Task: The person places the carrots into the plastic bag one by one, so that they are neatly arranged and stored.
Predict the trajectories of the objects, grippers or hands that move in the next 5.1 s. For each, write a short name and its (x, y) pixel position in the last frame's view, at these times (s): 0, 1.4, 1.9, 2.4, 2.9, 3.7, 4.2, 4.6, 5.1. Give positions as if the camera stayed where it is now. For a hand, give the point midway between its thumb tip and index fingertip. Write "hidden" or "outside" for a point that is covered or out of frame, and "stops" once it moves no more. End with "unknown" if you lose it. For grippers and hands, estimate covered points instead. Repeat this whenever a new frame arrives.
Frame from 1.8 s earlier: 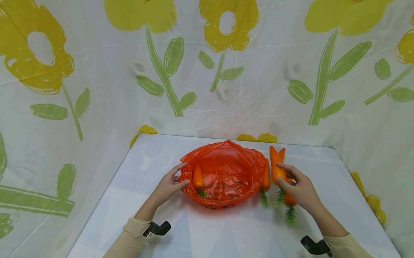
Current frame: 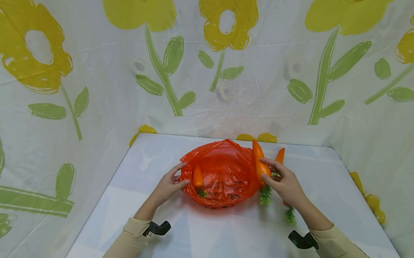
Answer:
orange toy carrot: (261, 163) (252, 165) (245, 166) (239, 166) (232, 166) (225, 165) (221, 165) (218, 167) (213, 168)
right hand: (259, 168) (251, 170) (244, 171) (236, 171) (231, 170) (222, 165) (219, 165) (215, 168) (211, 169)

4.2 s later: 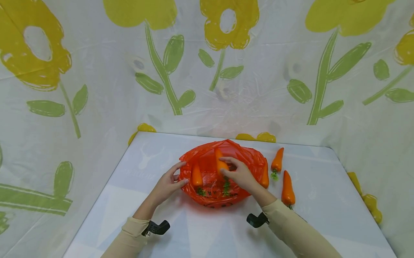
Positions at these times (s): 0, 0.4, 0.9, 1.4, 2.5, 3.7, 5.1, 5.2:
orange toy carrot: (221, 164) (217, 167) (213, 168) (208, 170) (204, 173) stops
right hand: (218, 165) (215, 167) (210, 168) (205, 171) (202, 175) (206, 175) (219, 172) (220, 172)

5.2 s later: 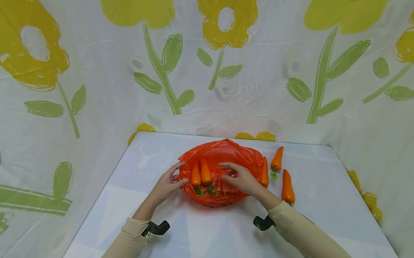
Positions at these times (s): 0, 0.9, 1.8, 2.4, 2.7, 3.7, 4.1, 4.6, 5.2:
right hand: (219, 172) (231, 170) (248, 169) (261, 170) (268, 173) (283, 177) (288, 182) (285, 188) (283, 190)

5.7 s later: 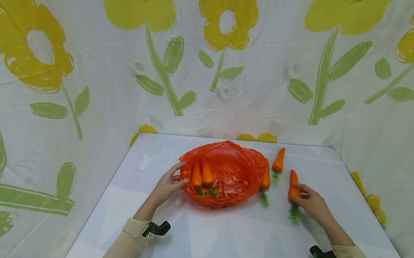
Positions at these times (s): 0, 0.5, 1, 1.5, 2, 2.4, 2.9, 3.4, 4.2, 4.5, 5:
orange toy carrot: (294, 188) (294, 188) (294, 186) (293, 184) (293, 183) (293, 182) (291, 180) (289, 179) (286, 179) (285, 180) (281, 175)
right hand: (291, 191) (291, 190) (293, 189) (292, 187) (292, 186) (292, 184) (290, 183) (287, 182) (284, 181) (284, 180) (281, 177)

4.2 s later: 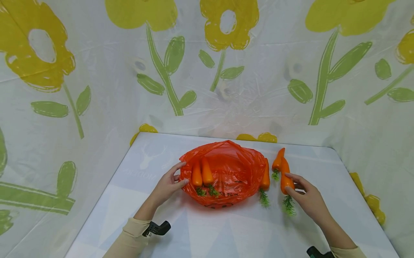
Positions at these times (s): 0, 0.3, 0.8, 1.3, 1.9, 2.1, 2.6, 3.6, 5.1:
orange toy carrot: (287, 178) (286, 177) (283, 174) (280, 172) (273, 170) (271, 169) (264, 169) (251, 172) (234, 171)
right hand: (284, 181) (283, 180) (281, 177) (277, 176) (272, 174) (269, 174) (262, 174) (249, 177) (232, 175)

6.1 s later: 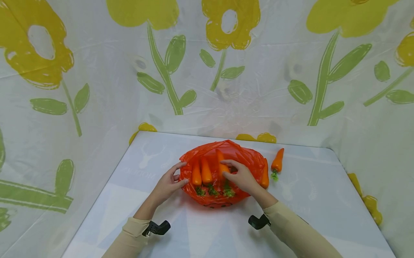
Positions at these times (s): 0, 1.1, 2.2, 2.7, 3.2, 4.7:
orange toy carrot: (223, 167) (217, 171) stops
right hand: (220, 168) (214, 172) (213, 176) (214, 176) (221, 175) (246, 165)

